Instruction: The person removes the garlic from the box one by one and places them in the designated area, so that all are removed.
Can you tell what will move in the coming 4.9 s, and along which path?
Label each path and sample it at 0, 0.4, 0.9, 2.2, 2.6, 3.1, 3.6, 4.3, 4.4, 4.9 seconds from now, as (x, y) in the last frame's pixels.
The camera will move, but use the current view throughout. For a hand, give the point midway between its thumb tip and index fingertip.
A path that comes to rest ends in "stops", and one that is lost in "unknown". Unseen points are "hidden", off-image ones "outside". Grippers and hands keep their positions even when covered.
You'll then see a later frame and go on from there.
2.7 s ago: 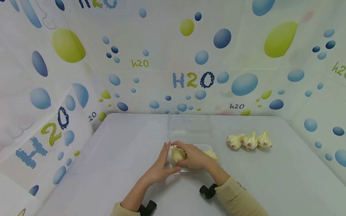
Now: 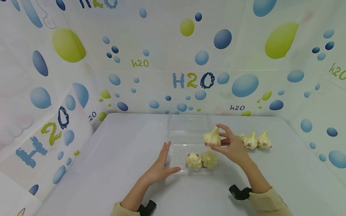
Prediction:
garlic bulb: (212, 139) (219, 139) (231, 141) (235, 148) (234, 149) (235, 150) (235, 151) (229, 154) stops
right hand: (209, 136) (215, 136) (228, 138) (232, 144) (231, 144) (231, 146) (231, 147) (232, 146) (232, 146) (229, 148)

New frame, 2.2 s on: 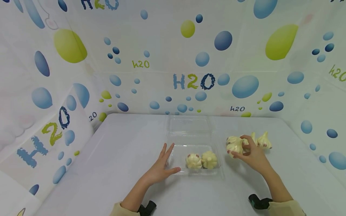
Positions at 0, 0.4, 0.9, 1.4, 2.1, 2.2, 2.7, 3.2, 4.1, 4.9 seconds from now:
garlic bulb: (235, 149) (234, 150) (235, 151) (235, 152) (230, 155) (230, 155) (230, 155) (230, 155) (235, 155) (236, 154)
right hand: (232, 145) (231, 145) (231, 147) (231, 148) (233, 147) (232, 147) (229, 148) (223, 147) (229, 152) (233, 150)

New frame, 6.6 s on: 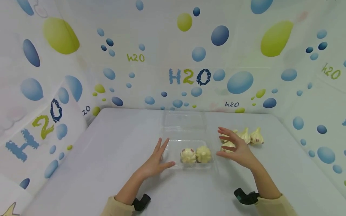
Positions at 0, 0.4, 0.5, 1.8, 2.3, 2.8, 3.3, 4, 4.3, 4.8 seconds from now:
garlic bulb: (188, 156) (188, 156) (188, 156) (188, 156) (188, 156) (186, 158) (185, 158) (185, 156) (185, 149) (187, 138)
right hand: (214, 139) (202, 141) (198, 142) (175, 143) (174, 145) (174, 149) (175, 149) (174, 146) (177, 142) (180, 135)

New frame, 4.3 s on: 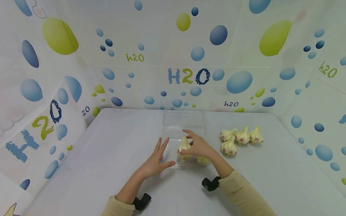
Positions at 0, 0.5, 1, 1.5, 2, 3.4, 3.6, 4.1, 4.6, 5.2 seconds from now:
garlic bulb: (184, 148) (187, 138) (191, 133) (200, 132) (212, 132) (240, 134) (241, 134) (246, 135) (246, 138) (245, 142)
right hand: (177, 142) (179, 134) (185, 130) (194, 129) (206, 128) (236, 130) (237, 130) (241, 131) (243, 135) (242, 139)

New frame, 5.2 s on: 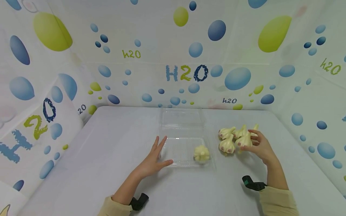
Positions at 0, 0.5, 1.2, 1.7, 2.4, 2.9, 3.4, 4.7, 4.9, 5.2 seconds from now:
garlic bulb: (244, 141) (243, 144) (243, 147) stops
right hand: (241, 138) (239, 140) (238, 140) (241, 140) (246, 135) (245, 133) (240, 132) (202, 142) (199, 144) (196, 145)

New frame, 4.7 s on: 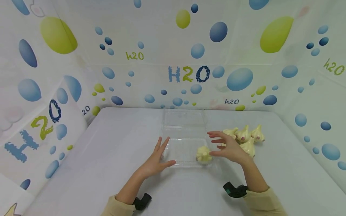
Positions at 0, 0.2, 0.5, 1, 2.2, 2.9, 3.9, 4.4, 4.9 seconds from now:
garlic bulb: (204, 155) (204, 155) (204, 155) (204, 155) (197, 154) (198, 146) (211, 135) (219, 132) (227, 131)
right hand: (204, 143) (201, 144) (199, 145) (194, 148) (187, 154) (189, 146) (203, 135) (211, 132) (221, 129)

